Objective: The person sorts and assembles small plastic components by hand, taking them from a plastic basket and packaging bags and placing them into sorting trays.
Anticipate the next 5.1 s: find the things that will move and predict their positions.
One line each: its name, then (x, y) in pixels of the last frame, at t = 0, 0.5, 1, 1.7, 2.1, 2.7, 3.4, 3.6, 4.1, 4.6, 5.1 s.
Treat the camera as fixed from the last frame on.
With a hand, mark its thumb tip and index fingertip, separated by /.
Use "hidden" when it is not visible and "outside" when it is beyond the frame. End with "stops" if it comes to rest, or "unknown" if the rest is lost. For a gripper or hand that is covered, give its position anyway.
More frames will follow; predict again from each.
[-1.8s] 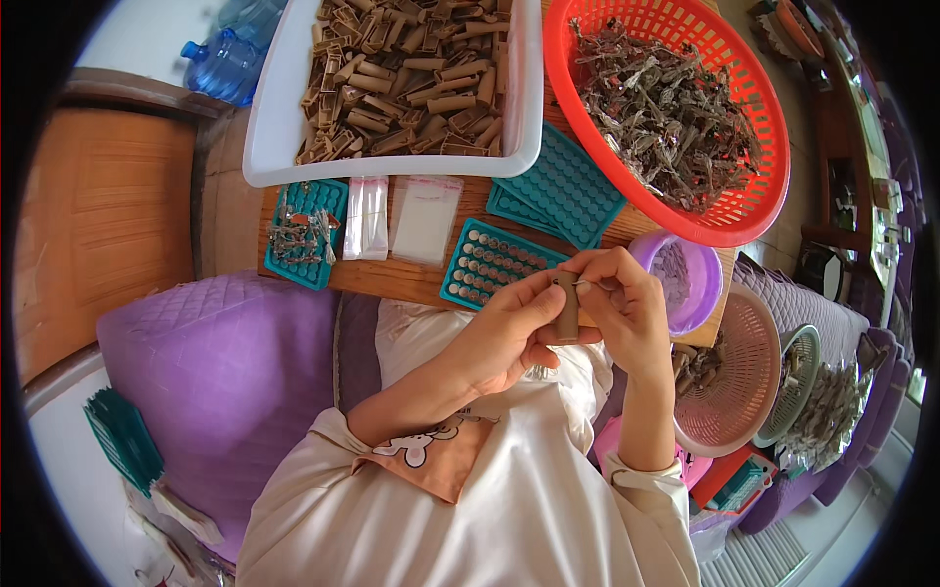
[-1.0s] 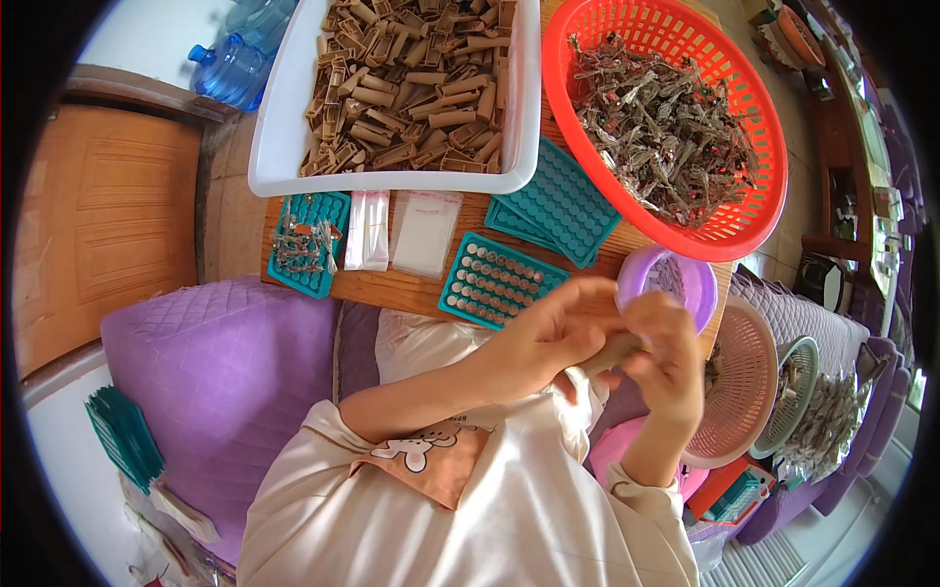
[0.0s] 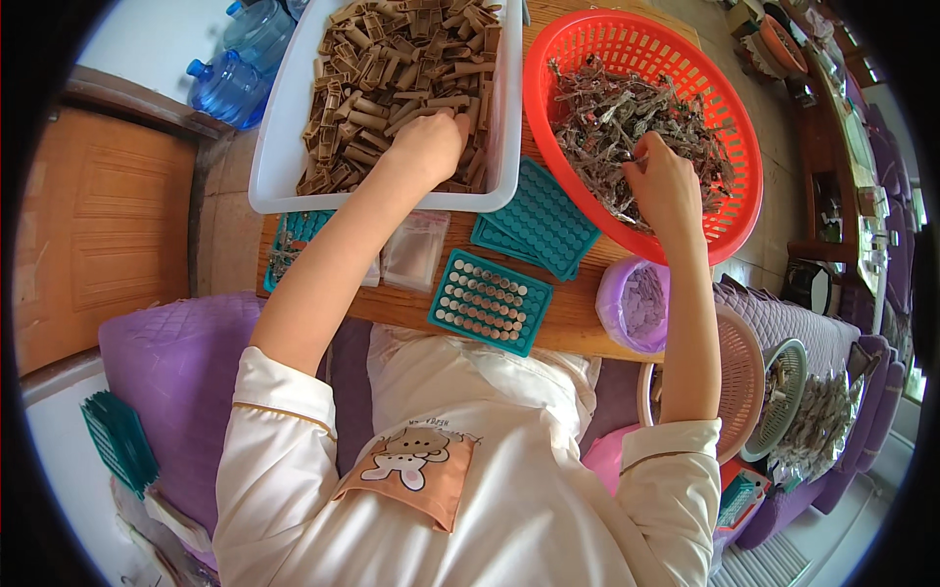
brown plastic half shell with battery slot: hidden hidden (519, 264) (506, 276) (524, 298) (522, 314) (509, 297) (514, 302) (500, 295) (489, 285) (484, 273)
bundled wire light with switch: hidden hidden (629, 268) (571, 314) (546, 314) (536, 328) (512, 324) (513, 324) (502, 321) (512, 348) (497, 332)
left hand: (446, 156)/(452, 132) (452, 127)/(448, 120) (560, 253)/(554, 242) (516, 294)/(530, 243) (522, 327)/(533, 257) (526, 352)/(528, 287) (503, 297)/(519, 262) (513, 311)/(531, 275) (502, 291)/(517, 267) (487, 286)/(496, 244) (463, 267)/(480, 228)
right hand: (633, 164)/(646, 154) (704, 166)/(709, 152) (641, 243)/(651, 238) (575, 309)/(594, 303) (547, 316)/(567, 312) (535, 338)/(547, 326) (533, 318)/(540, 304) (530, 317)/(535, 304) (530, 316)/(532, 308) (533, 321)/(559, 302) (521, 314)/(552, 257)

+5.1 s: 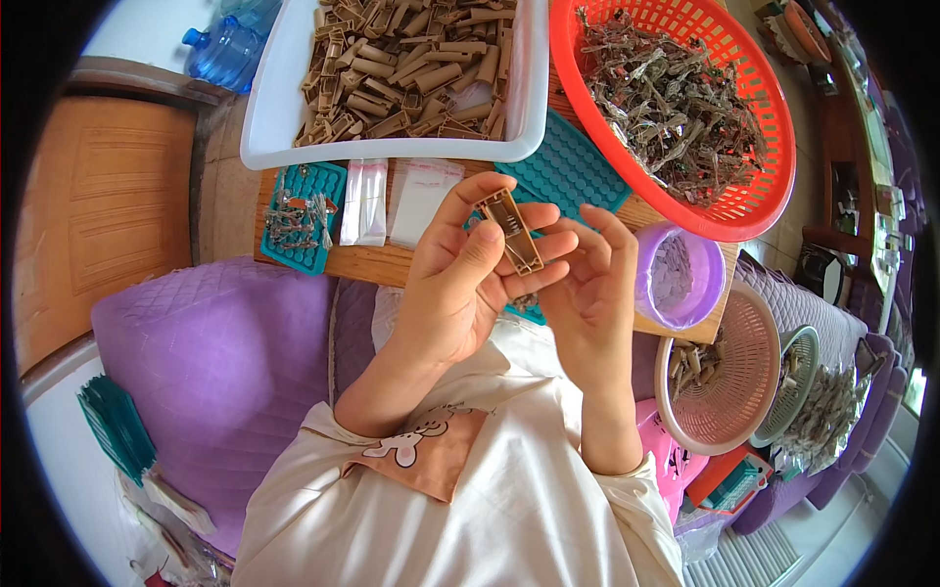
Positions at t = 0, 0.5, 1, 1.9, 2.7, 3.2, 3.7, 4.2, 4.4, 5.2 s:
brown plastic half shell with battery slot: (511, 232) (544, 245) (486, 260) (488, 302) (487, 312) (499, 313) (508, 315) (467, 277) (456, 272) (440, 212)
bundled wire light with switch: (524, 301) (477, 219) hidden hidden hidden hidden hidden hidden hidden hidden
left hand: (489, 223)/(507, 180) (544, 263)/(551, 223) (482, 247)/(494, 223) (492, 295)/(504, 280) (490, 304)/(505, 290) (501, 318)/(516, 294) (513, 329)/(521, 299) (471, 281)/(489, 261) (464, 273)/(478, 254) (413, 204)/(438, 171)
right hand: (549, 281)/(587, 218) (534, 258)/(548, 207) (555, 285)/(564, 258) (549, 298)/(557, 279) (538, 314)/(549, 296) (541, 316)/(554, 310) (530, 323)/(531, 312) (446, 115)/(441, 93) (396, 68)/(399, 57) (490, 138)/(497, 122)

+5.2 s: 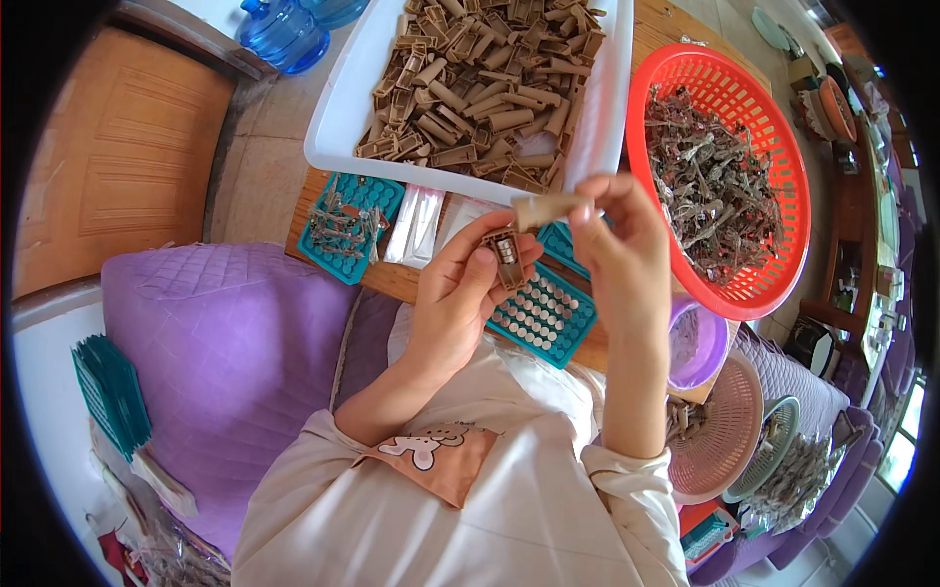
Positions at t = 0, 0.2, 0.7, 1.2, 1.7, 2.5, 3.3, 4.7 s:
brown plastic half shell with battery slot: (507, 258) (532, 270) (556, 272) (572, 283) (561, 306) (558, 339) (590, 308) (604, 374)
bundled wire light with switch: hidden hidden hidden hidden (587, 273) (616, 317) (588, 363) hidden
brown plastic half shell cover: (551, 210) (559, 249) (584, 282) (586, 287) (571, 310) (564, 345) (594, 306) (608, 376)
left hand: (487, 247)/(509, 218) (516, 259)/(529, 216) (553, 287)/(563, 244) (581, 310)/(578, 257) (570, 311)/(591, 293) (548, 296)/(571, 331) (568, 286)/(591, 279) (613, 357)/(628, 352)
right hand: (572, 205)/(577, 190) (569, 261)/(575, 239) (583, 304)/(592, 278) (574, 313)/(586, 283) (527, 327)/(548, 305) (538, 354)/(562, 359) (676, 345)/(677, 337) (640, 368)/(654, 364)

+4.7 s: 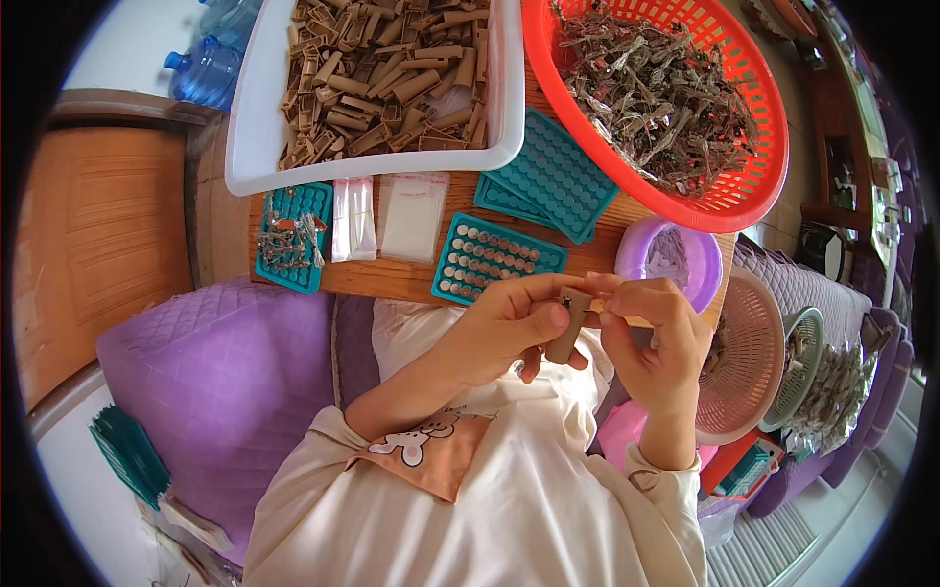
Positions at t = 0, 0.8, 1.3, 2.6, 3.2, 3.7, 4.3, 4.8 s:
brown plastic half shell with battery slot: hidden hidden hidden (480, 129) (480, 155) (429, 168) (445, 195) (487, 216)
left hand: (561, 305)/(595, 294) (579, 323)/(599, 323) (407, 111)/(387, 97) (524, 147)/(491, 131) (529, 165)/(526, 149) (460, 166)/(468, 153) (474, 193)/(481, 184) (522, 229)/(529, 194)
right hand: (609, 310)/(618, 302) (593, 335)/(585, 302) (782, 344)/(790, 331) (755, 129)/(749, 130) (742, 123)/(739, 115) (758, 103)/(758, 91) (660, 116)/(666, 105) (770, 103)/(715, 57)

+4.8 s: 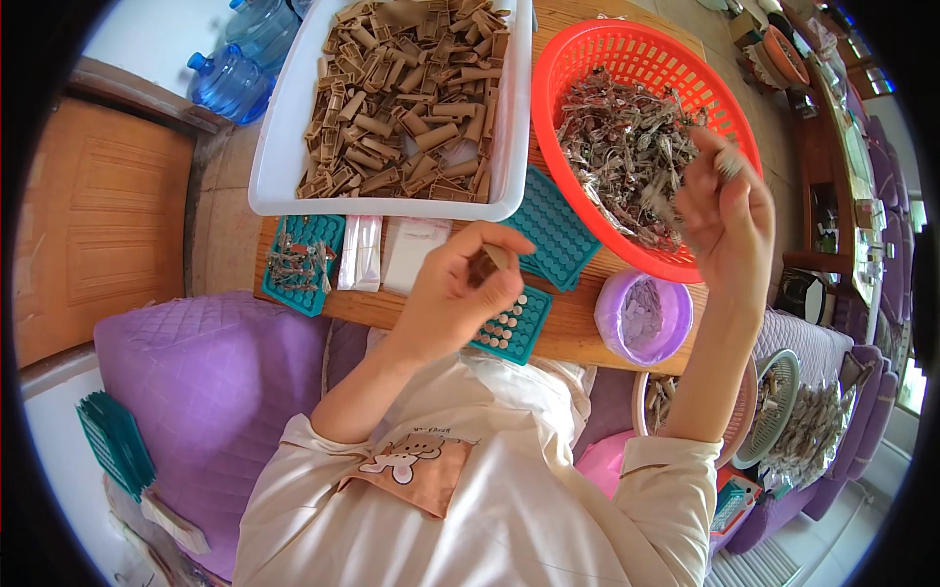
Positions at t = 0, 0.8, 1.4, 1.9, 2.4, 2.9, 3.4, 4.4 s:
brown plastic half shell with battery slot: (491, 263) (525, 313) (510, 283) (508, 283) (479, 274) (475, 267) (508, 282) (489, 320)
bundled wire light with switch: (705, 183) (550, 323) (514, 296) (506, 323) (495, 322) hidden hidden hidden
left hand: (519, 276)/(526, 246) (541, 365)/(529, 278) (504, 310)/(519, 256) (505, 291)/(512, 249) (469, 279)/(471, 239) (449, 258)/(475, 235) (505, 294)/(512, 259) (488, 326)/(496, 299)
right hand: (733, 174)/(692, 134) (544, 337)/(566, 331) (518, 329)/(521, 304) (528, 311)/(537, 289) (520, 300)/(527, 266) (524, 295)/(527, 240) (512, 293)/(513, 249) (508, 334)/(508, 322)

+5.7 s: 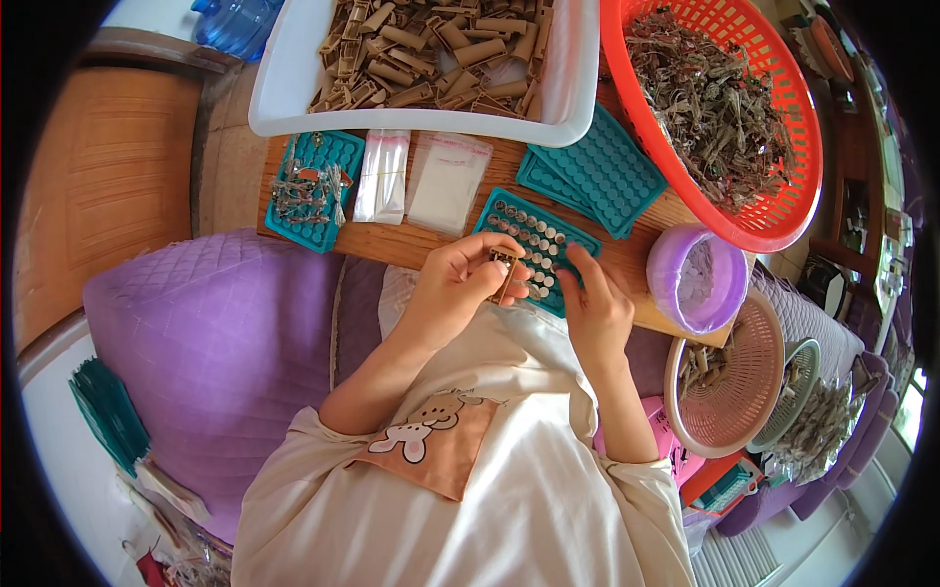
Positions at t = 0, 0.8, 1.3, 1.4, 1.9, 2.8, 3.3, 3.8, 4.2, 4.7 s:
brown plastic half shell with battery slot: (501, 274) (535, 285) (538, 277) (528, 268) (494, 240) (500, 199) (552, 216) (556, 250) (560, 241) (505, 206)
bundled wire light with switch: hidden hidden hidden hidden (519, 266) (558, 224) (582, 198) (567, 196) (618, 218) (574, 241)
brown plastic half shell cover: hidden hidden hidden hidden hidden (561, 196) (573, 220) (557, 269) (572, 248) (513, 212)
left hand: (502, 266)/(519, 252) (537, 297)/(546, 269) (535, 294)/(542, 262) (526, 281)/(539, 255) (499, 248)/(513, 219) (488, 205)/(494, 146) (569, 254)/(561, 186) (587, 292)/(578, 221) (566, 268)/(598, 235) (471, 187)/(531, 186)
right hand: (571, 274)/(579, 254) (551, 289)/(569, 283) (556, 278)/(542, 226) (550, 262)/(523, 209) (403, 32)/(395, 30) (560, 230)/(567, 183) (555, 248)/(569, 215) (533, 277)/(556, 235) (528, 280)/(565, 232) (698, 276)/(702, 263)

